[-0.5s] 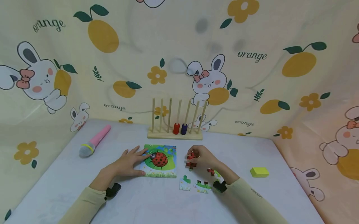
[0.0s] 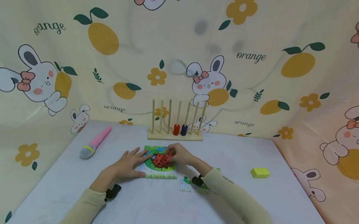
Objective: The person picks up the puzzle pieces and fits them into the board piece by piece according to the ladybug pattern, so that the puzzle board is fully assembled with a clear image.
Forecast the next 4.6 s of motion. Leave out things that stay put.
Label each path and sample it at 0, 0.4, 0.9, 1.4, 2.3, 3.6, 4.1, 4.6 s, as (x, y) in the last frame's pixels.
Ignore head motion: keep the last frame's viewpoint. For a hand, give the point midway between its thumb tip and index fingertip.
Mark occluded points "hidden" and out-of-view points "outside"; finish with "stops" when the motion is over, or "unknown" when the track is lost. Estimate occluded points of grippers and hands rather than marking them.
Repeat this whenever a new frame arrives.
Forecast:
right hand: (170, 157) (165, 162) (164, 161) (160, 162) (159, 161) unknown

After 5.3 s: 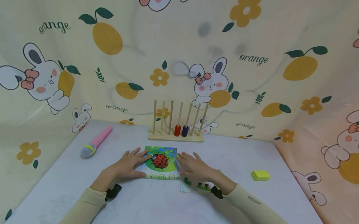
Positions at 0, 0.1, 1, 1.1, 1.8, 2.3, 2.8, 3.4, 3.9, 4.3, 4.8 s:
red and green puzzle piece: (215, 173) (215, 173) (215, 173) (215, 173) (215, 172) (215, 172) (215, 172) (215, 173) (215, 173) (201, 161) (170, 159)
right hand: (181, 166) (190, 167) (221, 173) (221, 173) (221, 174) (221, 174) (220, 174) (218, 173) (218, 172) (203, 160) (174, 157)

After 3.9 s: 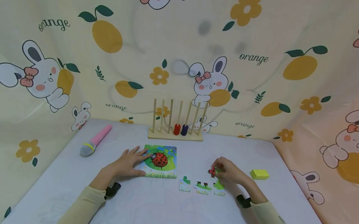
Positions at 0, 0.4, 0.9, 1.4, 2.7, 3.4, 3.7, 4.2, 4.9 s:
red and green puzzle piece: (214, 172) (200, 160) (170, 158) (169, 159) (168, 159) (168, 160) (168, 160) (168, 161) hidden
right hand: (217, 171) (202, 159) (173, 156) (169, 159) (168, 161) (169, 161) (169, 161) (169, 164) unknown

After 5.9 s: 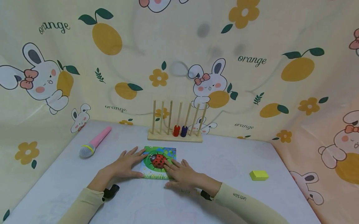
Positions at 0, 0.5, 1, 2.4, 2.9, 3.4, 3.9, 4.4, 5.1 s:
pale corner puzzle piece with green tab: (185, 186) (185, 186) (184, 185) (183, 184) (162, 170) (150, 167) stops

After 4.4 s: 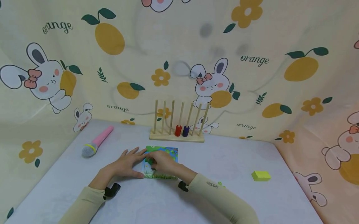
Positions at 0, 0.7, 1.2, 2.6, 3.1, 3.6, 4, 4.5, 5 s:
right hand: (152, 163) (153, 164) (153, 164) (151, 167) (151, 169) (151, 169) (154, 172) unknown

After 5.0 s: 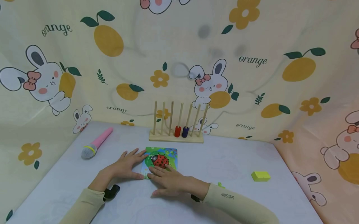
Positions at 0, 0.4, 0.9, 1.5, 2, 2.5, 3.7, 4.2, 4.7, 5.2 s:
puzzle piece with black legs and grass: hidden hidden hidden (202, 188) (202, 188) (202, 188) (202, 188) (199, 191) (168, 173) (158, 169)
right hand: (153, 184) (153, 183) (189, 181) (206, 187) (206, 188) (206, 188) (205, 189) (201, 189) (172, 171) (161, 168)

